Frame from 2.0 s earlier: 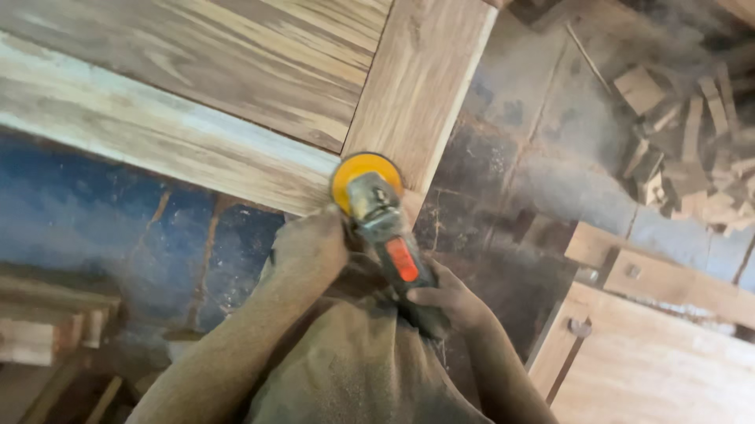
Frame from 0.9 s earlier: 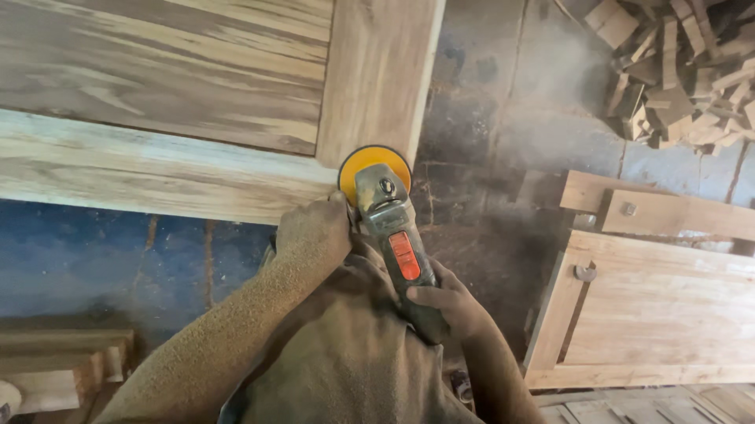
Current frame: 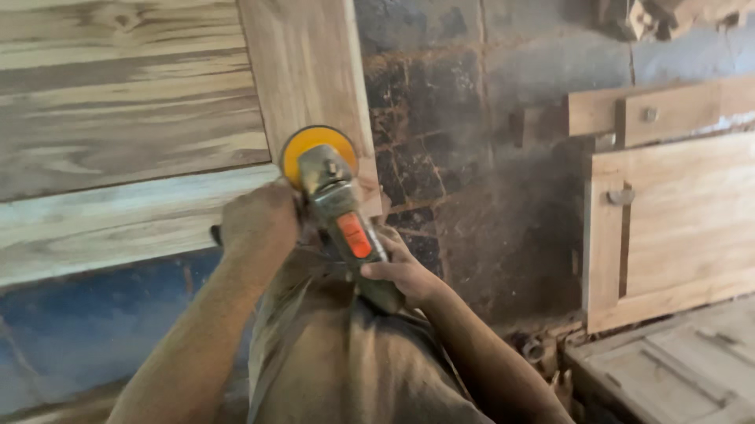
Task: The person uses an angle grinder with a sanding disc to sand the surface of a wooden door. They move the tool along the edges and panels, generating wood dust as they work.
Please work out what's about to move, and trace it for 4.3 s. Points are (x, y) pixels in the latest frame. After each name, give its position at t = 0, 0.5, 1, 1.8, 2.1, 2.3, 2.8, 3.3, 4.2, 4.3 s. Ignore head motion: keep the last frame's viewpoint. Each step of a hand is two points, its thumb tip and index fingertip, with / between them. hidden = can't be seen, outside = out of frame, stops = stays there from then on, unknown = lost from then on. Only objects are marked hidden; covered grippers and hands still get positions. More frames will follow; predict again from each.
angle grinder with yellow sanding disc: (339, 205) (342, 202) (306, 227) (311, 199) (317, 199) (313, 197) (266, 201) (340, 196) (343, 207) (281, 211)
left hand: (291, 204)/(284, 204) (288, 195)/(283, 189) (271, 217)/(259, 217) (260, 195)/(251, 193) (260, 191)/(255, 191) (255, 194)/(251, 193) (239, 212)/(217, 209) (301, 209)/(288, 209) (307, 224)/(296, 226) (255, 223)/(240, 233)
right hand: (365, 271)/(356, 232) (360, 268)/(346, 243) (337, 293)/(337, 273) (336, 266)/(325, 244) (344, 258)/(327, 240) (341, 258)/(323, 243) (314, 252)/(314, 228) (380, 251)/(363, 221) (384, 257)/(371, 224) (334, 259)/(325, 227)

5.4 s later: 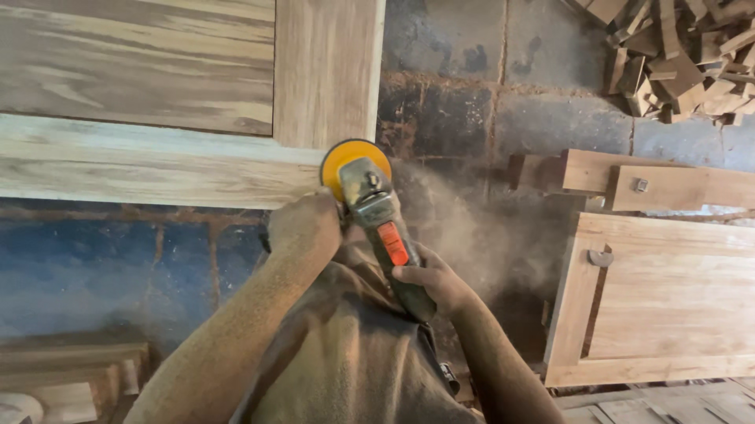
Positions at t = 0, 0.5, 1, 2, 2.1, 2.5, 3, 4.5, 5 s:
angle grinder with yellow sanding disc: (379, 216) (348, 230) (307, 223) (364, 234) (359, 232) (329, 221) (308, 214) (304, 190) (352, 194)
left hand: (335, 216)/(325, 212) (300, 210)/(295, 206) (270, 211)/(259, 207) (328, 205)/(322, 197) (321, 204)/(314, 196) (288, 197)/(280, 191) (260, 197)/(255, 200) (265, 200)/(251, 204) (300, 200)/(298, 201)
right hand: (397, 273)/(388, 246) (349, 272)/(339, 242) (302, 260)/(295, 232) (357, 270)/(351, 247) (353, 267)/(345, 244) (324, 259)/(317, 241) (308, 252)/(300, 231) (318, 224)/(301, 203) (368, 226)/(349, 212)

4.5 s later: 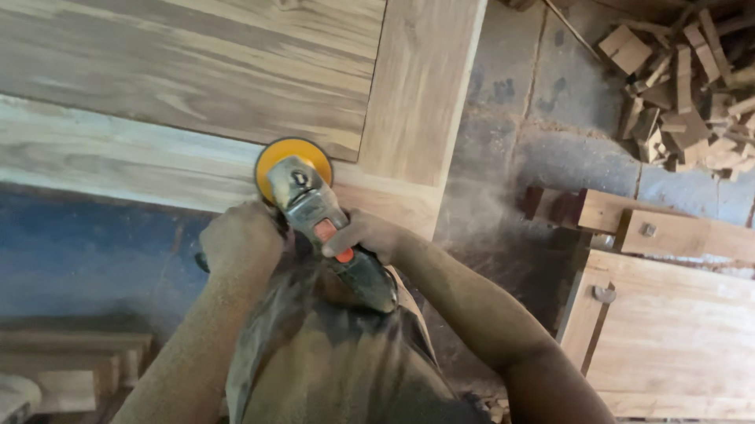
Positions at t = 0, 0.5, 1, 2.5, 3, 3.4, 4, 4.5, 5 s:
angle grinder with yellow sanding disc: (317, 214) (364, 221) (390, 218) (368, 213) (397, 221) (414, 231) (354, 233) (357, 214) (414, 251)
left hand: (278, 223)/(262, 224) (312, 224)/(308, 224) (346, 221)/(338, 222) (316, 214)/(311, 212) (343, 224)/(339, 221) (364, 232)/(359, 223) (312, 236)/(304, 233) (314, 220)/(301, 215) (363, 239)/(359, 235)
right hand: (331, 252)/(312, 227) (379, 256)/(359, 237) (408, 254)/(388, 238) (382, 250)/(361, 232) (410, 258)/(385, 234) (427, 268)/(403, 247) (365, 270)/(348, 241) (373, 253)/(351, 228) (423, 288)/(398, 262)

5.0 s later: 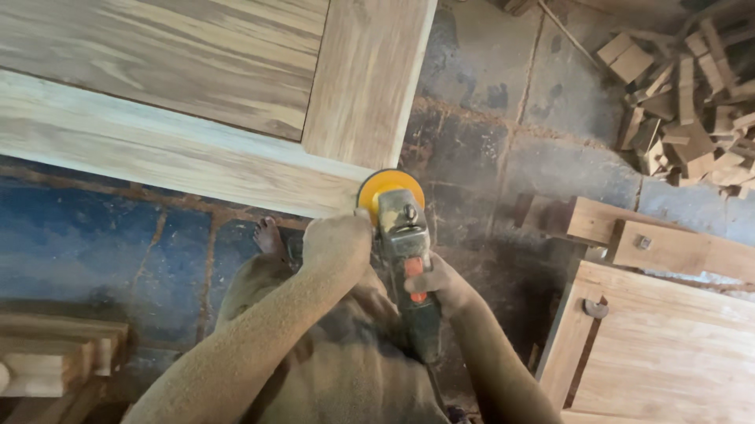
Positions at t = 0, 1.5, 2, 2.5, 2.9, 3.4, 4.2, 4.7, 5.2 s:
angle grinder with yellow sanding disc: (408, 249) (348, 199) (328, 193) (312, 190) (268, 165) (71, 143) outside outside outside
left hand: (359, 231)/(356, 227) (319, 173)/(319, 150) (287, 172)/(292, 141) (264, 180)/(263, 151) (213, 175)/(198, 154) outside outside outside outside
right hand: (412, 286)/(391, 259) (333, 228)/(330, 208) (309, 226)/(310, 203) (301, 227)/(298, 203) (273, 203)/(261, 185) (91, 184)/(105, 191) outside outside outside

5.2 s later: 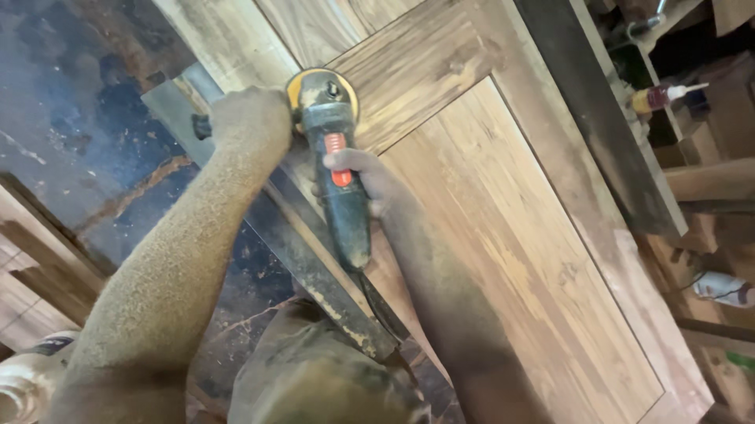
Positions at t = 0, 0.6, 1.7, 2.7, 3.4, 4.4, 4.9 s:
angle grinder with yellow sanding disc: (333, 133) (368, 201) (388, 239) (374, 226) (362, 234) (344, 223) (335, 200)
left hand: (276, 123)/(274, 122) (317, 187)/(315, 188) (347, 202)/(343, 200) (343, 191)/(331, 189) (329, 197)/(320, 194) (305, 183)/(296, 180) (286, 170)/(277, 166)
right hand: (332, 161)/(321, 165) (368, 238)/(354, 231) (381, 276)/(369, 256) (371, 267)/(360, 246) (357, 275)/(342, 249) (338, 263)/(322, 237) (337, 241)/(324, 211)

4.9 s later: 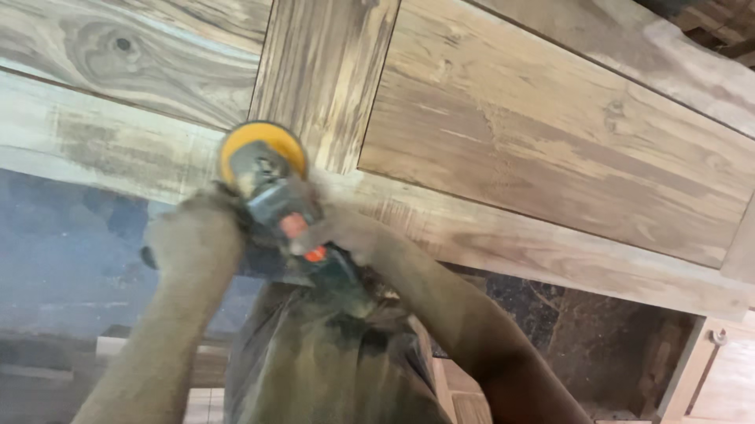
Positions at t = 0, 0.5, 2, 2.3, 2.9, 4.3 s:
angle grinder with yellow sanding disc: (283, 207) (385, 232) (502, 262) (467, 262) (264, 182) (511, 272)
left hand: (223, 211)/(215, 210) (330, 223)/(326, 222) (451, 250)/(447, 244) (416, 256)/(414, 245) (219, 196)/(200, 190) (467, 269)/(458, 259)
right hand: (298, 250)/(278, 225) (401, 272)/(380, 253) (510, 299)/(480, 275) (477, 302)/(449, 275) (285, 223)/(271, 211) (530, 312)/(501, 287)

